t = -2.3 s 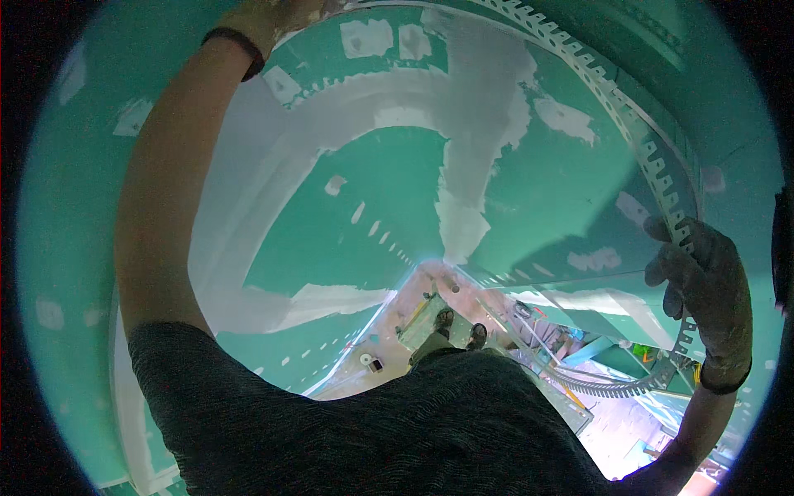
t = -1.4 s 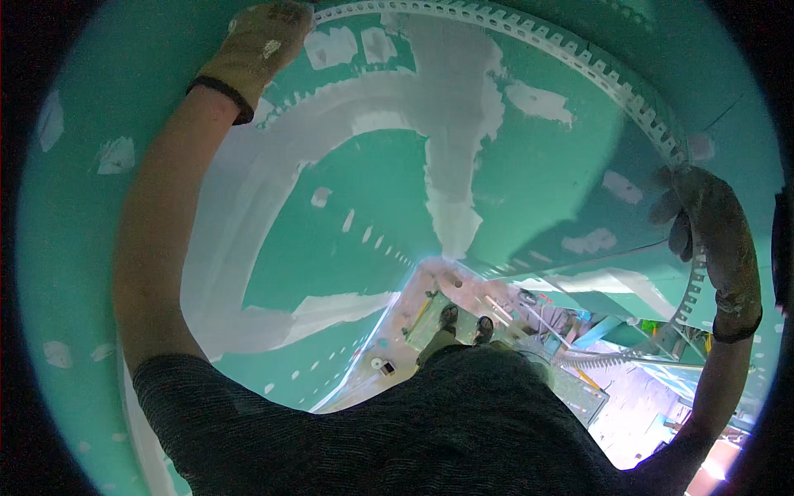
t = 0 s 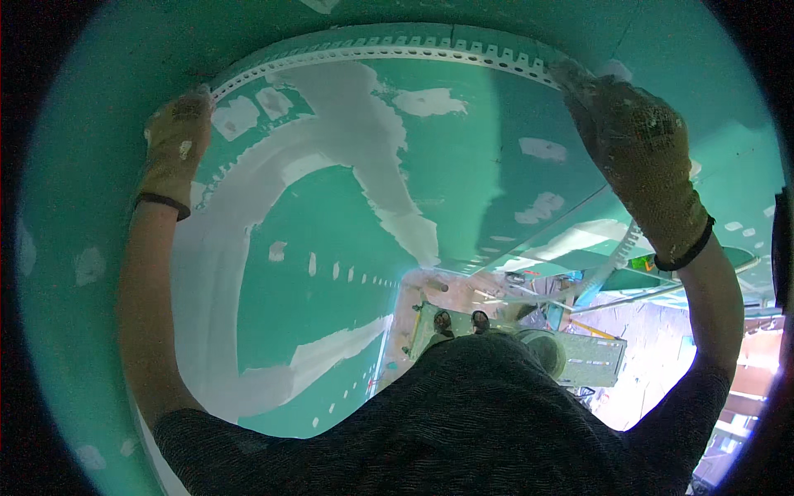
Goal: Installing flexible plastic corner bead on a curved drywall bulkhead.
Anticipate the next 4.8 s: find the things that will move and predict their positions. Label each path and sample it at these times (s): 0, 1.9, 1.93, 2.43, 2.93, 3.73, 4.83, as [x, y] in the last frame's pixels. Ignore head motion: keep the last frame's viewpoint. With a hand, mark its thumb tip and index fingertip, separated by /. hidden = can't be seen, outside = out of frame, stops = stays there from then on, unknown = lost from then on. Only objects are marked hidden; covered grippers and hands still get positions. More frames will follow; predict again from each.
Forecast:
white perforated plastic corner bead: [434, 51] [445, 50] [443, 51] [415, 52] [422, 49] [406, 52] [403, 47]
left hand: [204, 106]/[204, 102] [196, 112]/[186, 114] [196, 112]/[187, 114] [198, 123]/[189, 109] [359, 82]/[342, 20] [246, 92]/[227, 67] [183, 136]/[179, 117]
right hand: [584, 111]/[568, 80] [569, 79]/[553, 60] [566, 78]/[551, 59] [581, 91]/[564, 66] [582, 95]/[570, 69] [583, 91]/[569, 63] [578, 92]/[556, 63]

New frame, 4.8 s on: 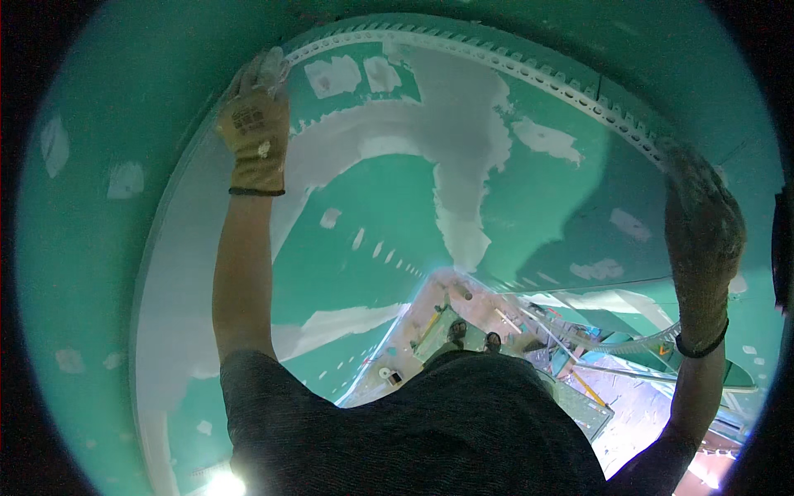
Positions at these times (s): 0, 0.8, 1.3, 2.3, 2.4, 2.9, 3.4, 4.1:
white perforated plastic corner bead: [546, 81] [525, 66] [523, 67] [525, 64] [520, 68] [546, 83] [545, 83] [531, 66]
left hand: [274, 77]/[274, 56] [293, 73]/[288, 46] [308, 75]/[298, 42] [320, 76]/[302, 37] [319, 78]/[298, 40] [311, 77]/[295, 42] [372, 62]/[355, 17] [627, 138]/[654, 118]
right hand: [679, 190]/[672, 157] [676, 177]/[667, 150] [680, 187]/[671, 154] [678, 181]/[672, 150] [676, 181]/[669, 151] [665, 176]/[661, 155] [650, 199]/[656, 161] [709, 268]/[730, 235]

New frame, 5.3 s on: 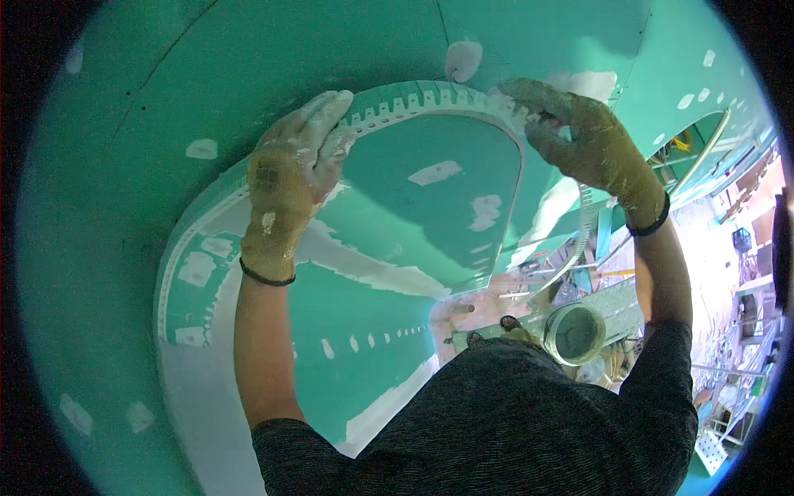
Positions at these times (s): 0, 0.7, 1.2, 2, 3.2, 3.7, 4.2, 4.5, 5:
white perforated plastic corner bead: [236, 188] [235, 193] [232, 196] [229, 193] [226, 197] stops
left hand: [347, 133]/[345, 96] [354, 131]/[354, 105] [357, 127]/[350, 94] [359, 134]/[341, 97] stops
right hand: [535, 134]/[514, 98] [411, 120]/[408, 75] [383, 122]/[401, 96] [381, 123]/[395, 104] [395, 125]/[406, 97] [430, 123]/[432, 89] [451, 166]/[456, 138] [414, 206]/[428, 171] [391, 142]/[401, 110]

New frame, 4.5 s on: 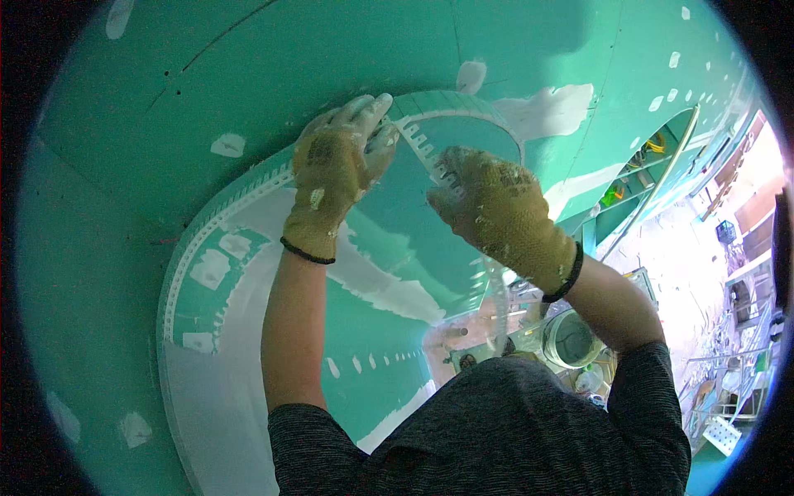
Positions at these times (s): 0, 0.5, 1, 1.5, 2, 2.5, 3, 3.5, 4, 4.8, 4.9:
white perforated corner bead offcut: hidden hidden hidden [464, 267] [478, 273] [465, 272] [455, 272] [472, 238] [504, 238] [508, 216] [504, 215]
left hand: [392, 132]/[381, 102] [389, 136]/[386, 105] [389, 133]/[387, 105] [388, 134]/[384, 102] [391, 135]/[387, 103] [388, 132]/[381, 100] [390, 132]/[382, 102] [390, 129]/[381, 97] [341, 107]/[336, 79] [413, 197]/[390, 152] [472, 225]/[448, 184]
right hand: [440, 196]/[450, 167] [419, 142]/[426, 116] [407, 140]/[409, 123] [411, 139]/[418, 112] [412, 144]/[414, 120] [405, 147]/[422, 124] [422, 182]/[435, 161] [460, 154]/[464, 128] [479, 162]/[479, 137] [495, 162]/[488, 135] [496, 162]/[483, 136]

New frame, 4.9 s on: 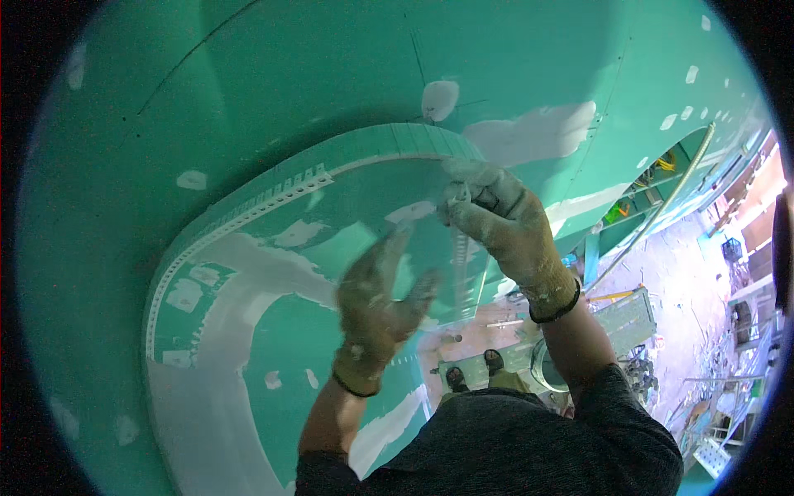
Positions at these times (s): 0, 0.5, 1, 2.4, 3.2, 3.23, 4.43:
white perforated corner bead offcut: [462, 270] [479, 270] [482, 264] [478, 292] [467, 262] [465, 262] [620, 225]
left hand: [427, 275]/[401, 230] [474, 265]/[473, 242] [477, 284]/[474, 256] [492, 257]/[497, 234] [469, 208]/[449, 170] [454, 206]/[435, 166] [526, 288]/[492, 228]
right hand: [456, 208]/[448, 173] [493, 225]/[480, 198] [496, 255]/[491, 243] [511, 194]/[502, 164] [471, 297]/[473, 272] [475, 297]/[476, 273] [608, 237]/[594, 222]

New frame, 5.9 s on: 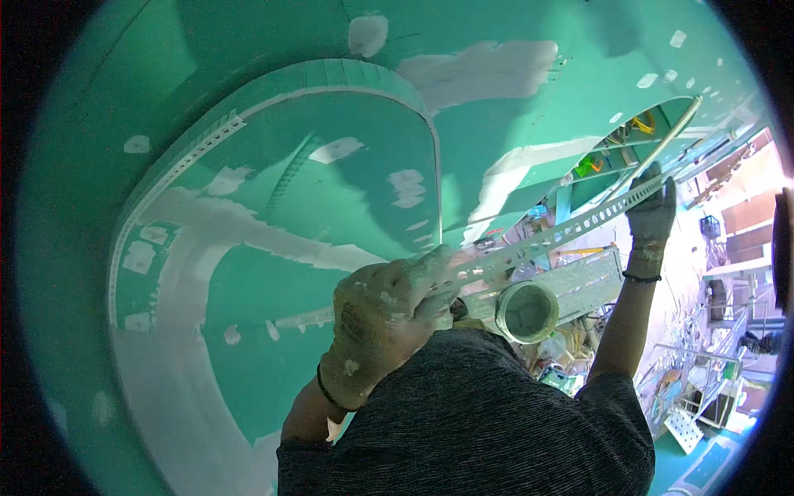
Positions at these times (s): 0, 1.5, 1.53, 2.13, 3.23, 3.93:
white perforated corner bead offcut: [515, 254] [459, 209] [460, 206] [473, 141] [448, 74] [451, 72]
left hand: [448, 291]/[443, 254] [417, 246]/[414, 206] [423, 241]/[422, 201] [430, 155]/[431, 131] [266, 62]/[271, 19] [237, 109]/[246, 84]
right hand: [670, 182]/[654, 166] [555, 196]/[547, 174] [548, 199]/[538, 173] [496, 176]/[491, 152] [454, 101]/[442, 51] [471, 84]/[453, 59]

